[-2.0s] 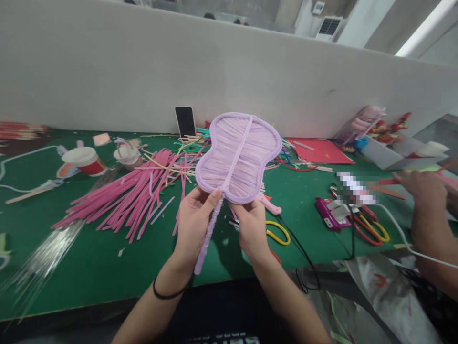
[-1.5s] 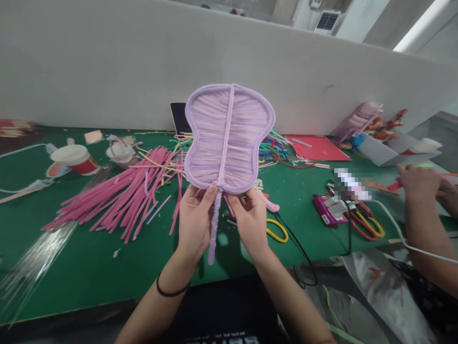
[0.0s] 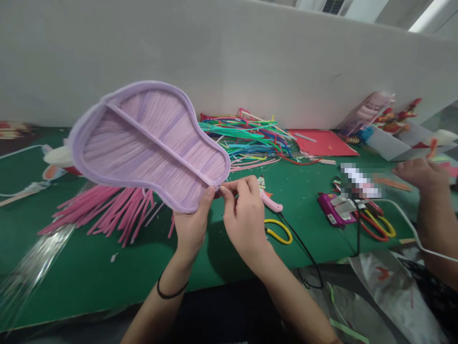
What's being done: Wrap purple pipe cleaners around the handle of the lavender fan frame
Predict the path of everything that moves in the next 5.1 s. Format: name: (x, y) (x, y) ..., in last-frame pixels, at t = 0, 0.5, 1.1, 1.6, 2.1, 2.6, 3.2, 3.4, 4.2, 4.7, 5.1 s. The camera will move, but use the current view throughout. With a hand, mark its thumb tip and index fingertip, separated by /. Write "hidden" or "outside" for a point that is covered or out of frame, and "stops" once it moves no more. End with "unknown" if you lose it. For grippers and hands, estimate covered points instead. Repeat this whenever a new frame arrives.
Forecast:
lavender pipe cleaner fan: (161, 148) (141, 145) (181, 150) (190, 151) (197, 148) (184, 154) (187, 153) (186, 152) (184, 155) (185, 154) (177, 147)
left hand: (212, 187)/(204, 179) (205, 184)/(191, 172) (211, 188)/(203, 175) (214, 190)/(204, 172) (220, 193)/(206, 179) (212, 190)/(204, 179) (213, 192)/(204, 177) (214, 193)/(204, 175) (211, 192)/(205, 185) (212, 195)/(206, 183) (210, 192)/(205, 184)
right hand: (226, 187)/(221, 192) (214, 190)/(205, 186) (216, 193)/(210, 191) (223, 194)/(222, 198) (225, 192)/(225, 195) (218, 196)/(218, 199) (216, 196)/(220, 204) (216, 197)/(221, 204) (212, 200)/(217, 203) (212, 203)/(218, 203) (212, 203)/(214, 195)

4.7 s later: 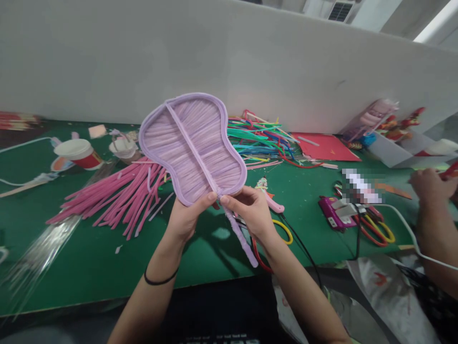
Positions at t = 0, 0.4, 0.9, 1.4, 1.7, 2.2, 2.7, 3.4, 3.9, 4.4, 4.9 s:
lavender pipe cleaner fan: (194, 152) (188, 145) (190, 147) (188, 151) (187, 146) (189, 142) (181, 133) (188, 145) (188, 142) (186, 199) (190, 201)
left hand: (218, 192)/(212, 181) (217, 189)/(211, 182) (217, 190)/(210, 174) (213, 191)/(205, 179) (213, 192)/(206, 178) (215, 191)/(209, 179) (216, 189)/(203, 179) (214, 192)/(209, 173) (212, 186)/(204, 171) (200, 218)/(191, 216) (199, 232)/(206, 228)
right hand: (218, 200)/(223, 200) (218, 200)/(220, 193) (216, 201)/(219, 194) (217, 198)/(218, 194) (218, 198)/(218, 195) (218, 195)/(220, 199) (218, 192)/(219, 191) (217, 206)/(221, 196) (220, 192)/(222, 201) (206, 224)/(204, 225) (209, 232)/(209, 232)

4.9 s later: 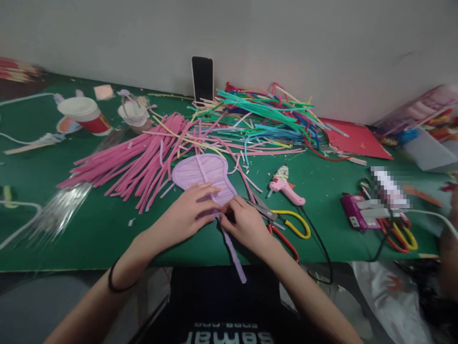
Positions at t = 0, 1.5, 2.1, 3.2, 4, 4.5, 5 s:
left hand: (215, 216)/(222, 211) (214, 213)/(216, 214) (215, 211)/(216, 211) (215, 212)/(218, 212) (216, 214)/(212, 207) (215, 215)/(221, 205) (214, 215)/(220, 208)

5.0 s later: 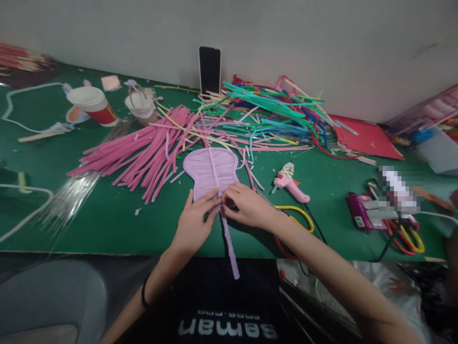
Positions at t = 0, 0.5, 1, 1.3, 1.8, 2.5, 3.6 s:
lavender pipe cleaner fan: (215, 176) (213, 176) (213, 176) (211, 174) (214, 180) (214, 177) (219, 148)
left hand: (217, 208)/(224, 202) (229, 231)/(232, 222) (229, 230)/(230, 220) (228, 230)/(231, 221) (227, 229)/(230, 221) (223, 228)/(229, 221) (237, 185)/(224, 162)

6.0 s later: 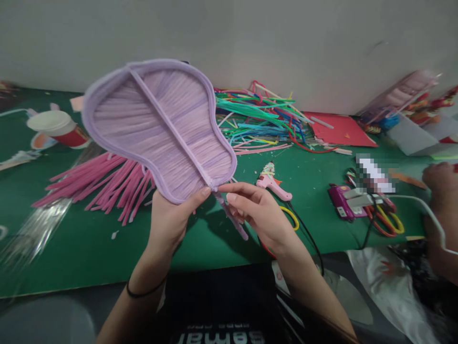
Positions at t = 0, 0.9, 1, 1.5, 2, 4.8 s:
lavender pipe cleaner fan: (168, 125) (173, 127) (174, 128) (170, 128) (174, 126) (151, 122)
left hand: (212, 191)/(200, 172) (214, 192)/(204, 178) (213, 192)/(202, 177) (213, 190)/(203, 176) (215, 191)/(205, 176) (204, 178)/(196, 164)
right hand: (225, 197)/(219, 190) (212, 194)/(222, 196) (213, 193)/(223, 197) (216, 192)/(220, 195) (217, 190)/(224, 197) (214, 180)/(210, 177)

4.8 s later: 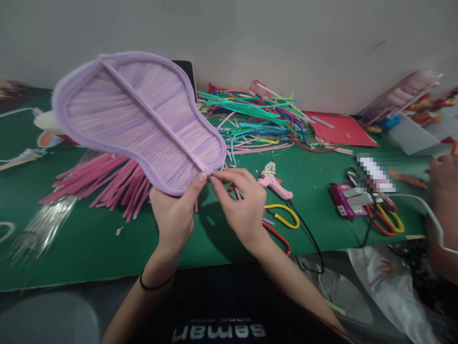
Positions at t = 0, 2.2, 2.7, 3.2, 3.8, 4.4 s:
lavender pipe cleaner fan: (156, 120) (186, 125) (186, 126) (190, 128) (192, 125) (190, 121)
right hand: (216, 177)/(213, 175) (218, 185)/(217, 191) (218, 184)/(216, 196) (215, 191)/(217, 191) (216, 197)/(217, 193) (215, 198)/(217, 190)

